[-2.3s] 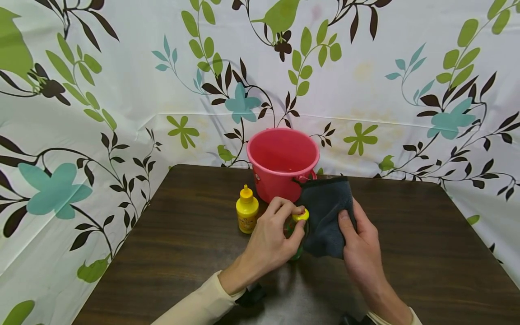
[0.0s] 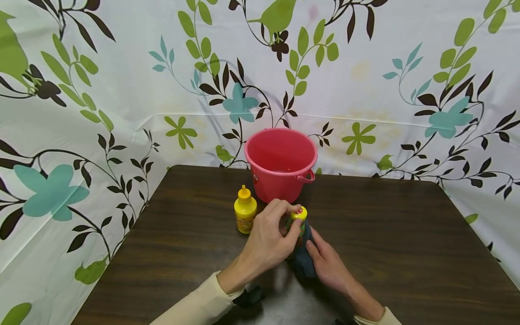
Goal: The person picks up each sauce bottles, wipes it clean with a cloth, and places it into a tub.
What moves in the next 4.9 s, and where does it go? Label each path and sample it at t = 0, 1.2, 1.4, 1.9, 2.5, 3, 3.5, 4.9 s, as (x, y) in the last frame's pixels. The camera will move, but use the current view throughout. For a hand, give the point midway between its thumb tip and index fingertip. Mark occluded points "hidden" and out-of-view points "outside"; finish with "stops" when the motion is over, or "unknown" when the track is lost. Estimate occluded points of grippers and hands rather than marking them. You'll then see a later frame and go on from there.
dark gray cloth: (305, 253) (305, 252) (306, 246) (313, 222) (322, 212) (321, 217) (316, 225) (304, 253)
right hand: (296, 231) (297, 226) (298, 219) (313, 199) (328, 190) (326, 195) (312, 203) (295, 229)

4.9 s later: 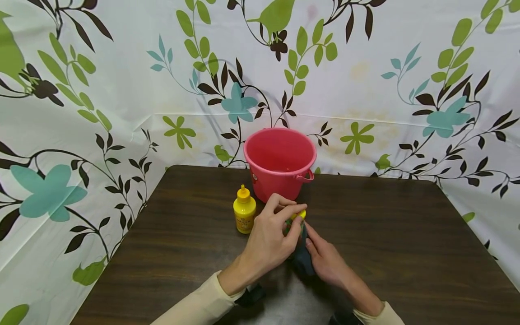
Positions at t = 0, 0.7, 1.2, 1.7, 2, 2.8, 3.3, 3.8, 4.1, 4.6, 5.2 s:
dark gray cloth: (303, 253) (304, 255) (305, 249) (316, 220) (318, 221) (307, 233) (304, 245) (306, 256) (307, 257) (306, 253) (312, 234)
right hand: (294, 229) (289, 233) (295, 217) (319, 196) (319, 198) (296, 212) (296, 222) (296, 233) (295, 235) (296, 226) (304, 211)

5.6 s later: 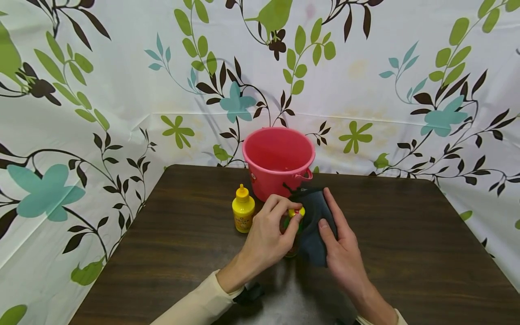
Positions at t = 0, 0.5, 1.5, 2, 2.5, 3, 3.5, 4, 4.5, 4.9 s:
dark gray cloth: (314, 226) (307, 230) (302, 229) (302, 242) (306, 254) (306, 254) (305, 249) (311, 233) (317, 223) (314, 227)
right hand: (313, 204) (298, 209) (292, 213) (292, 221) (292, 231) (291, 233) (295, 225) (302, 213) (316, 203) (308, 210)

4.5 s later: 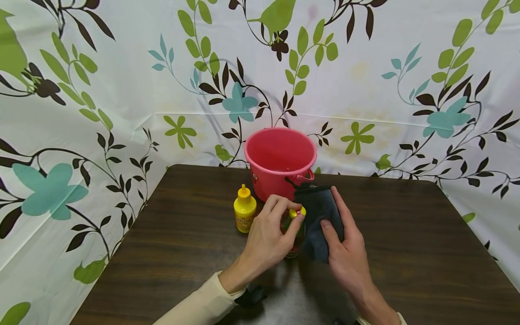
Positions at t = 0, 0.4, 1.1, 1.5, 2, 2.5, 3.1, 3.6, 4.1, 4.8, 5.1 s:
dark gray cloth: (318, 223) (316, 228) (307, 231) (306, 231) (305, 242) (308, 251) (310, 252) (307, 254) (313, 231) (318, 219) (316, 224)
right hand: (318, 204) (310, 210) (293, 215) (293, 214) (293, 223) (292, 234) (290, 236) (295, 227) (302, 210) (320, 201) (312, 204)

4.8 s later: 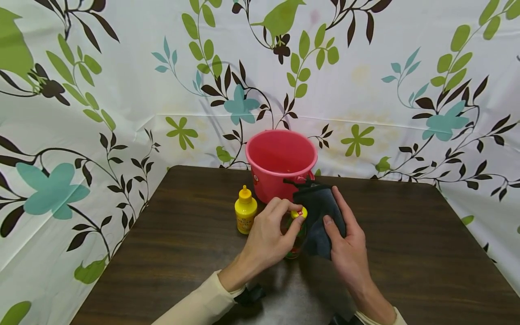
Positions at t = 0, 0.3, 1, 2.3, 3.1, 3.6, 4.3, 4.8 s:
dark gray cloth: (319, 220) (317, 225) (308, 228) (311, 249) (309, 251) (313, 234) (322, 225) (358, 226)
right hand: (321, 202) (313, 205) (296, 211) (293, 237) (294, 232) (301, 215) (319, 205) (359, 205)

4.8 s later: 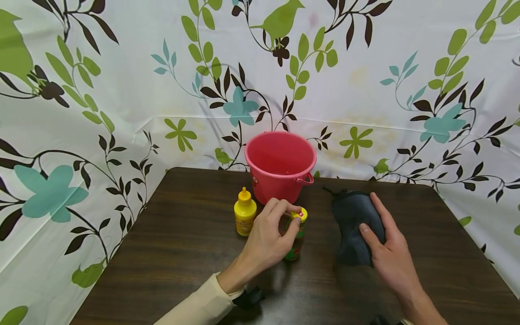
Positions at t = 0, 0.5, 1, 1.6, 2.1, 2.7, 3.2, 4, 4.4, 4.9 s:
dark gray cloth: (357, 227) (415, 236) (436, 250) (420, 255) (402, 270) stops
left hand: (291, 218) (292, 218) (292, 218) (292, 219) (292, 219) (294, 221) (294, 230) (297, 234) unknown
right hand: (359, 206) (421, 215) (444, 232) (419, 233) (396, 235) (369, 254) (368, 239) (340, 175) (317, 160) (296, 157)

